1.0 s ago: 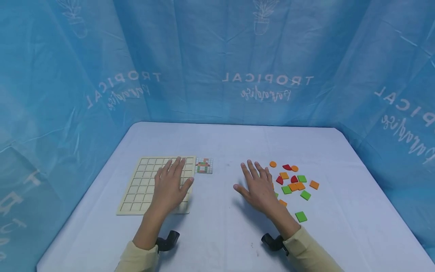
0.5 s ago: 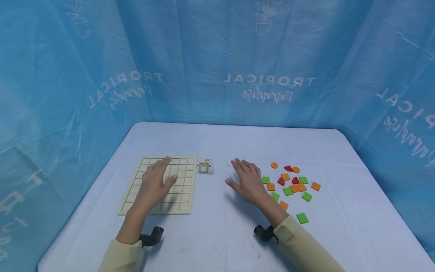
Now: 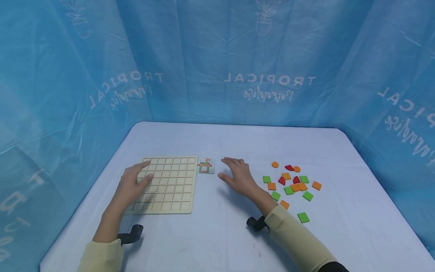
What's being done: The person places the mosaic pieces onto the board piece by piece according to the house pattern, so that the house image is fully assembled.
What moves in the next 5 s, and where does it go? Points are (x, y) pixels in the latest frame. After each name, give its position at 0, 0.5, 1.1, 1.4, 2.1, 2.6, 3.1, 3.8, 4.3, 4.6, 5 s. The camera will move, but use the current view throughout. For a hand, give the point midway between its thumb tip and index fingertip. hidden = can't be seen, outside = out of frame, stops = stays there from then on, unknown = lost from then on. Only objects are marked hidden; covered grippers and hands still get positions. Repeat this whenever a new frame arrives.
cream grid mosaic board: (160, 184) (160, 184) (160, 184) (160, 184) (161, 184) (162, 184) (178, 185) (203, 185) (219, 186) (226, 186) (229, 185)
house pattern card: (206, 165) (206, 165) (206, 165) (206, 165) (206, 165) (208, 166) (223, 165) (248, 164) (259, 165) (264, 165) (268, 164)
left hand: (147, 168) (137, 170) (134, 175) (132, 178) (130, 184) (130, 185) (144, 185) (169, 185) (184, 184) (191, 184) (195, 182)
right hand: (216, 166) (210, 163) (206, 163) (206, 163) (204, 164) (207, 167) (222, 166) (247, 165) (258, 166) (263, 166) (266, 165)

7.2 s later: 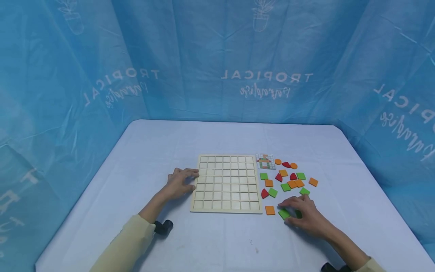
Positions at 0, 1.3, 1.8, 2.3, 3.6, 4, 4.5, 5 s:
green square tile: (284, 214) (272, 208) (231, 191) (212, 181) (209, 187) stops
right hand: (275, 213) (264, 208) (225, 190) (206, 182) (202, 187) (209, 182) (245, 181) (265, 190)

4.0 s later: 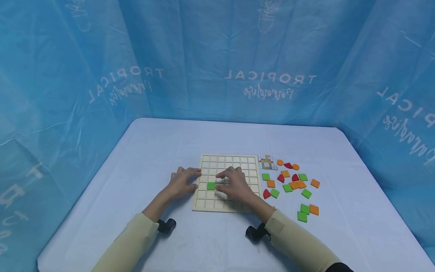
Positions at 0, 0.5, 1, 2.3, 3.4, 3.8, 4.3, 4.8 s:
green square tile: (275, 193) (275, 193) (275, 193) (275, 192) (214, 193) (210, 194) stops
right hand: (212, 181) (247, 181) (267, 190) (269, 190) (209, 192) (205, 193) (205, 193) (210, 191)

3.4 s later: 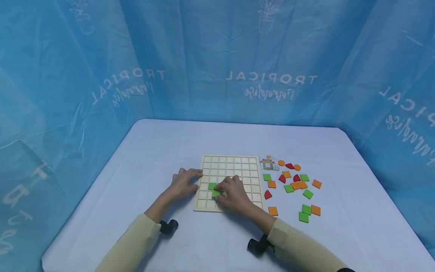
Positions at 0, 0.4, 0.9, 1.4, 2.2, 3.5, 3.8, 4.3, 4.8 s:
green square tile: (308, 194) (308, 194) (308, 194) (308, 194) hidden (308, 195) (300, 189) (247, 191) (213, 201)
right hand: (211, 193) (207, 193) (206, 194) (211, 191) (284, 197) (302, 194) (294, 189) (241, 190) (208, 200)

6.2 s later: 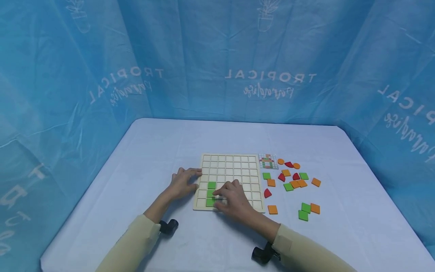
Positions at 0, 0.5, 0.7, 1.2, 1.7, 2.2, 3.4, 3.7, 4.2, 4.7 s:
orange square tile: (273, 209) (273, 209) (273, 209) (273, 210) (273, 209) (257, 204) (220, 203) stops
right hand: (209, 199) (248, 200) (256, 204) (265, 209) (266, 209) (250, 202) (214, 202) (213, 202) (214, 202) (252, 199)

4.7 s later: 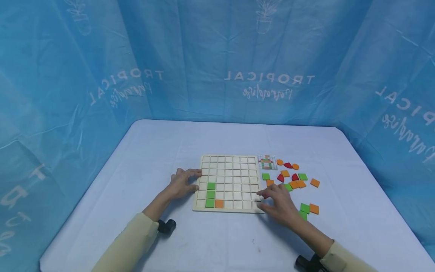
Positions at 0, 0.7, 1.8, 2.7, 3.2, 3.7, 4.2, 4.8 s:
orange square tile: (314, 209) (313, 207) (317, 207) (245, 200) (231, 204) stops
right hand: (252, 199) (303, 204) (310, 207) (239, 200) (225, 203) stops

